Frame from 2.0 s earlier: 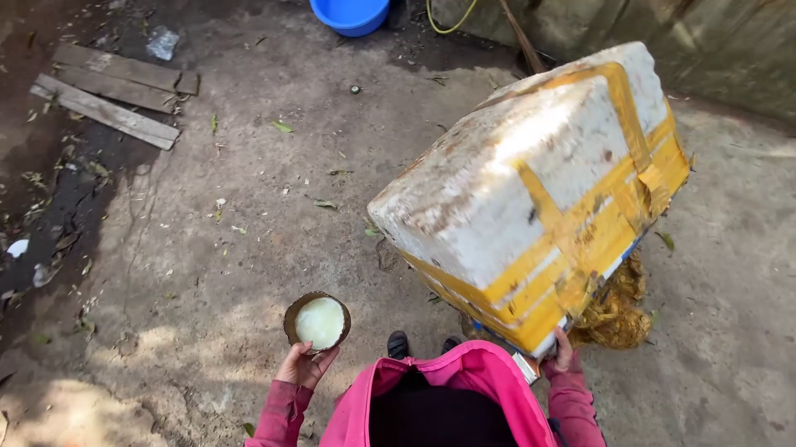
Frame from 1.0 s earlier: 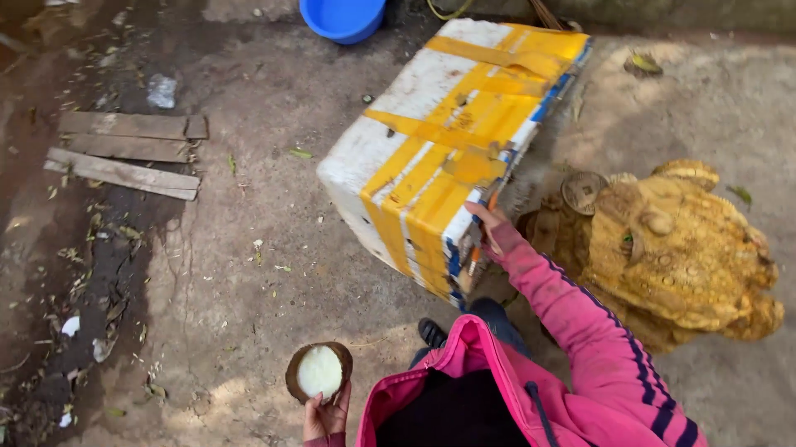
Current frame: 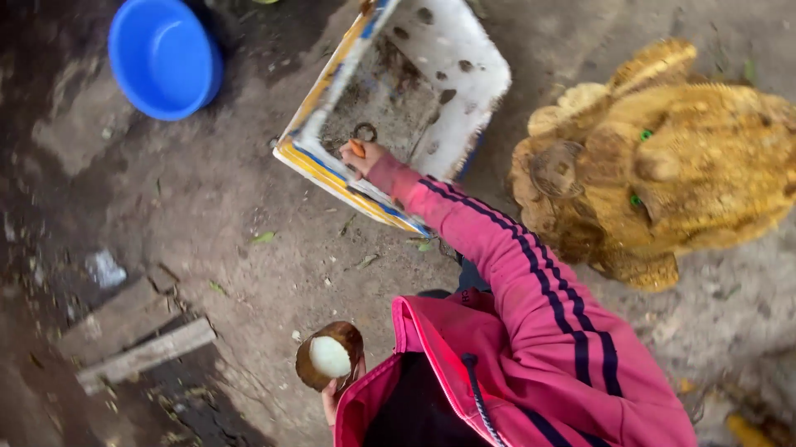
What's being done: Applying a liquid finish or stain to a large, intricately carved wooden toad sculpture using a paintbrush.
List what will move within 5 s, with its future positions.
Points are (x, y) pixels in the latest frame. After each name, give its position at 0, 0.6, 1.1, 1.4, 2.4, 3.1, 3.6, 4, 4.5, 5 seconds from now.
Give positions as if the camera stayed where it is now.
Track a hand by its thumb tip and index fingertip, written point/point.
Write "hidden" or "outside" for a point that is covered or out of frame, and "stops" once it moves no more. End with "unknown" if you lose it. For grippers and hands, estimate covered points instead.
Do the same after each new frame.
white foam box with yellow tape: (392, 109) (347, 113) stops
small brown bowl of finish: (330, 355) (425, 201) (507, 203) (520, 218) (584, 195) (548, 194) (552, 197) (577, 173) (641, 159) (650, 184)
orange-handled paintbrush: (357, 151) (584, 222) (531, 218) (558, 241) outside outside outside outside outside (764, 215)
left hand: (327, 382)/(352, 352) (411, 215)/(416, 199) (488, 212)/(495, 186) (498, 221)/(507, 195) (573, 206)/(573, 189) (536, 212)/(537, 191) (543, 215)/(543, 194) (566, 187)/(567, 169) (635, 165)/(616, 136) (641, 189)/(629, 159)
right hand: (342, 153)/(339, 152) (608, 226)/(592, 220) (526, 211)/(525, 214) (571, 237)/(559, 241) outside outside outside outside outside (784, 212)/(763, 213)

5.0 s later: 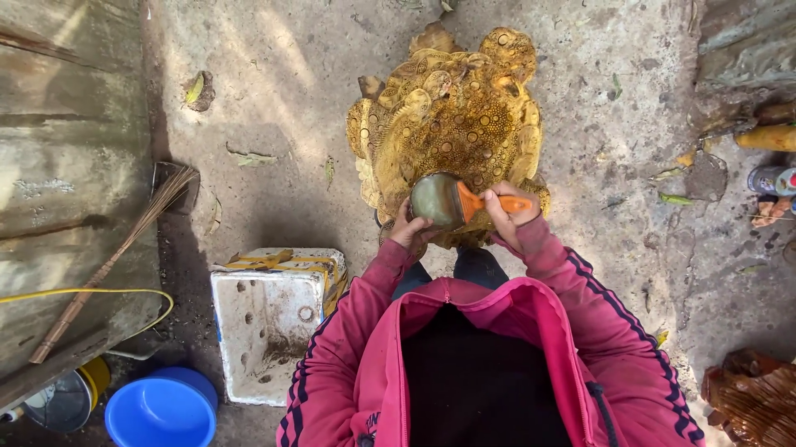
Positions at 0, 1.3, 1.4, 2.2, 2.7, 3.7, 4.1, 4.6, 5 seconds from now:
small brown bowl of finish: (439, 201) (397, 231) (391, 226) (368, 229) (370, 243) (391, 223) (400, 212) (393, 211) (356, 219)
orange-handled paintbrush: (483, 202) (508, 224) (514, 214) (494, 169) (494, 95) (493, 196) (423, 217) (427, 216) (457, 134)
left hand: (435, 220)/(415, 197) (392, 251)/(387, 231) (387, 247)/(383, 228) (362, 250)/(360, 227) (367, 265)/(366, 255) (388, 240)/(378, 221) (398, 231)/(382, 207) (386, 230)/(374, 207) (349, 237)/(342, 218)
right hand: (486, 192)/(482, 200) (503, 221)/(509, 226) (509, 213)/(512, 219) (480, 187)/(490, 172) (499, 80)/(496, 95) (491, 191)/(493, 196) (417, 214)/(420, 225) (436, 209)/(431, 216) (468, 136)/(464, 134)

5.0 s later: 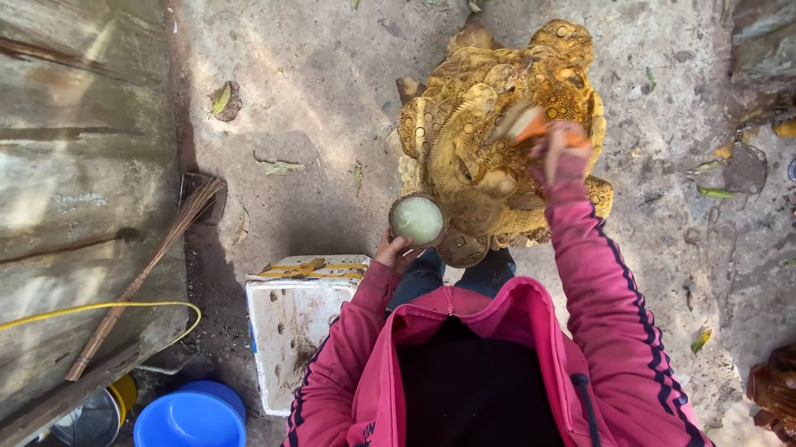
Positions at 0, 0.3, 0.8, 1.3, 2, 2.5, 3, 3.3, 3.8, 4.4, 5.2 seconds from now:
small brown bowl of finish: (418, 220) (393, 225) (376, 225) (366, 231) (384, 238) (388, 230) (359, 182) (365, 167) (384, 167) (408, 181) (433, 205)
orange-handled paintbrush: (537, 128) (492, 137) (453, 151) (460, 137) (513, 143) (498, 157) (499, 157) (505, 192) (485, 203) (503, 220) (474, 235)
left hand: (415, 238)/(401, 220) (390, 244)/(379, 227) (375, 243)/(365, 232) (364, 251)/(354, 234) (381, 259)/(371, 241) (382, 249)/(376, 229) (348, 201)/(349, 179) (353, 182)/(358, 162) (370, 178)/(374, 159) (395, 191)/(398, 171) (423, 220)/(418, 189)
right hand: (551, 130)/(545, 128) (492, 138)/(486, 141) (450, 147)/(448, 150) (446, 141)/(445, 139) (508, 135)/(501, 143) (490, 168)/(486, 169) (500, 156)/(501, 167) (501, 189)/(493, 190) (477, 209)/(468, 206) (492, 233)/(496, 217) (470, 237)/(461, 241)

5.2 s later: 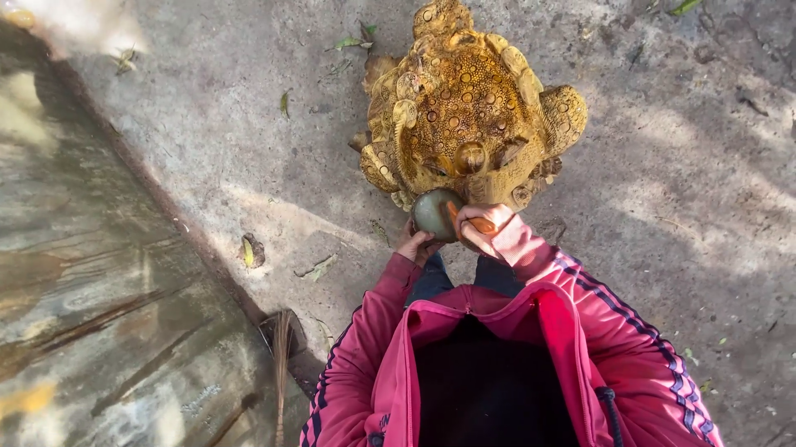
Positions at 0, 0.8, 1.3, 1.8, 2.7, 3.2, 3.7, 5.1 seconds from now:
small brown bowl of finish: (437, 215) (453, 216) (438, 230) (433, 229) (420, 239) (419, 232) (421, 232) (384, 248)
orange-handled paintbrush: (465, 220) (516, 202) (532, 152) (505, 170) (502, 151) (507, 159) (562, 123) (494, 187)
left hand: (436, 233)/(417, 211) (455, 235)/(439, 218) (442, 245)/(430, 232) (437, 248)/(430, 234) (426, 258)/(420, 246) (425, 253)/(420, 240) (427, 253)/(422, 238) (383, 270)/(385, 256)
right hand: (463, 224)/(459, 232) (531, 205)/(506, 210) (529, 154)/(521, 157) (496, 179)/(498, 181) (504, 154)/(499, 161) (504, 168)/(500, 170) (569, 111)/(562, 116) (488, 197)/(489, 203)

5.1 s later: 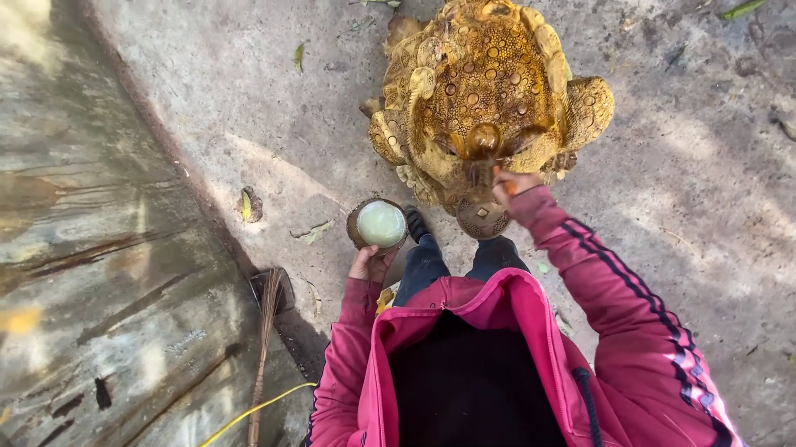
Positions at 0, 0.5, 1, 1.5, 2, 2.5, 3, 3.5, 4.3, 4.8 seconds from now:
small brown bowl of finish: (378, 225) (365, 214) (354, 211) (349, 208) (361, 205) (377, 207) (419, 221) (455, 223) (447, 235) (451, 234)
orange-handled paintbrush: (500, 179) (478, 190) (485, 185) (497, 186) (491, 207) (461, 215) (438, 234) (498, 241) (598, 167) (604, 158)
left hand: (375, 247)/(378, 233) (359, 233)/(367, 220) (344, 229)/(351, 214) (341, 227)/(347, 210) (351, 223)/(356, 210) (366, 224)/(367, 206) (410, 236)/(403, 212) (450, 241)/(432, 214) (447, 253)/(434, 230) (450, 254)/(439, 233)
right hand: (492, 189)/(491, 195) (470, 194)/(462, 195) (494, 192)/(483, 190) (502, 193)/(497, 186) (478, 207)/(476, 210) (452, 224)/(447, 223) (431, 237)/(432, 236) (494, 233)/(486, 234) (611, 164)/(602, 163) (602, 154)/(595, 160)

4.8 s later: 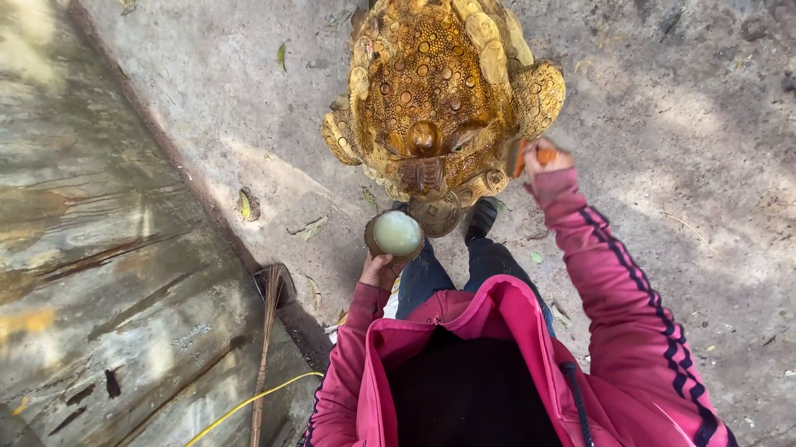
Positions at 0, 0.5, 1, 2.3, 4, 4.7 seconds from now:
small brown bowl of finish: (394, 236) (386, 249) (389, 241) (411, 235) (396, 249) (394, 250)
orange-handled paintbrush: (529, 155) (632, 81) (600, 87) (566, 144) (512, 147) (501, 159)
left hand: (393, 256)/(384, 234) (384, 269)/(376, 247) (390, 261)/(381, 239) (411, 254)/(410, 237) (395, 270)/(389, 244) (391, 271)/(389, 246)
right hand: (527, 151)/(520, 158) (629, 77)/(632, 75) (611, 79)/(602, 83) (562, 150)/(563, 145) (523, 145)/(513, 147) (511, 156)/(505, 154)

